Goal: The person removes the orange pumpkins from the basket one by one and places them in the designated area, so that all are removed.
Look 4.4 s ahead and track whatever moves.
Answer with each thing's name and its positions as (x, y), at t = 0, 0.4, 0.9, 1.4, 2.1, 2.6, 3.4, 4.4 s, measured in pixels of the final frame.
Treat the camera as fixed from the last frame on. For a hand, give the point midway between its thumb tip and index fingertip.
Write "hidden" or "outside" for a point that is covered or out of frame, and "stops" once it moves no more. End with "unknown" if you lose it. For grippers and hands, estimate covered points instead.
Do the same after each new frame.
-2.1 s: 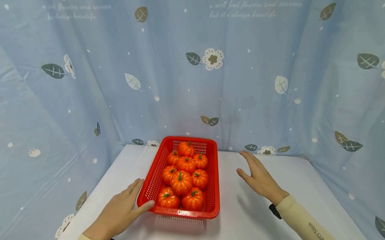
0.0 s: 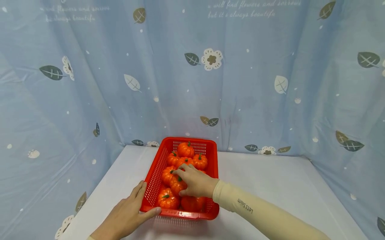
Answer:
small orange pumpkin: (180, 185) (180, 180) (199, 156) (217, 151) (235, 156) (235, 161) (234, 164) (235, 165)
right hand: (174, 186) (174, 181) (194, 156) (214, 151) (231, 157) (233, 161) (233, 163) (226, 150)

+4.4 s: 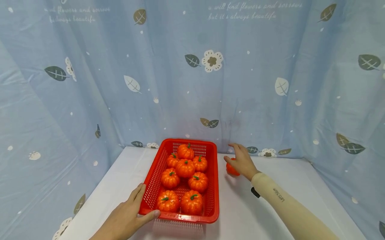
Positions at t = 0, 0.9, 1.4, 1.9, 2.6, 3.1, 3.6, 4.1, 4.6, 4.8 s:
small orange pumpkin: (185, 168) (185, 168) (185, 168) (183, 169) (183, 169) (184, 166) (187, 156) (203, 149) (228, 152) (234, 153)
right hand: (226, 152) (188, 156) (181, 162) (180, 166) (180, 169) (181, 165) (185, 159) (201, 150) (226, 152) (232, 154)

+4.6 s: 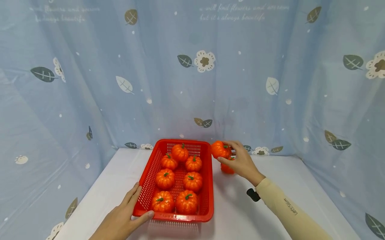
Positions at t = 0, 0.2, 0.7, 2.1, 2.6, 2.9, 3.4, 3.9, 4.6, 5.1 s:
small orange pumpkin: (221, 151) (227, 151) (243, 156) (246, 164) stops
right hand: (219, 151) (226, 152) (243, 157) (246, 166) (247, 165) (241, 152) (202, 147) (185, 147) (177, 152) (175, 156)

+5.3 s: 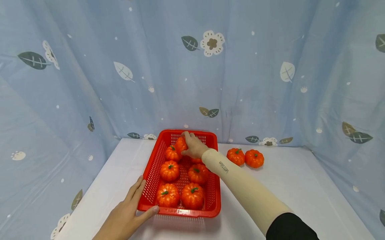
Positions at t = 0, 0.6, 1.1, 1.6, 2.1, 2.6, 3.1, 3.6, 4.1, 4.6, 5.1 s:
small orange pumpkin: (183, 145) (184, 139) (206, 138) (233, 139) (260, 143) (276, 151) (277, 154) (274, 158) stops
right hand: (179, 145) (179, 139) (202, 137) (233, 139) (261, 143) (277, 150) (277, 153) (274, 158) (272, 159) (275, 145) (246, 147)

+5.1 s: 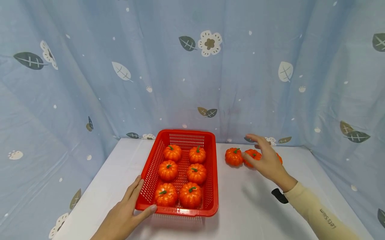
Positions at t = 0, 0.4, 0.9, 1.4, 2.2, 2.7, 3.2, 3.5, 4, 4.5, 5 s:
small orange pumpkin: (191, 195) (191, 195) (191, 195) (191, 195) (189, 197) (187, 194) (193, 179) (200, 174) (228, 159) (257, 151) (288, 147)
right hand: (245, 147) (214, 167) (194, 183) (182, 190) (183, 200) (180, 195) (187, 181) (196, 175) (224, 160) (255, 151) (288, 146)

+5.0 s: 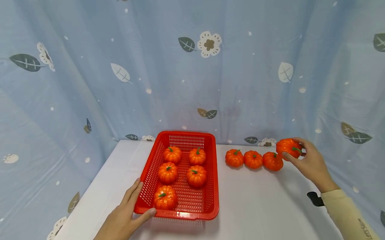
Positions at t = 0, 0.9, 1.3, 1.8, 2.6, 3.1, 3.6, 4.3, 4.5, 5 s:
small orange pumpkin: (289, 149) (293, 161) (293, 166) stops
right hand: (289, 147) (294, 157) (296, 161) (298, 154) (257, 139) (209, 148) (177, 162) (159, 183) (158, 190) (160, 203)

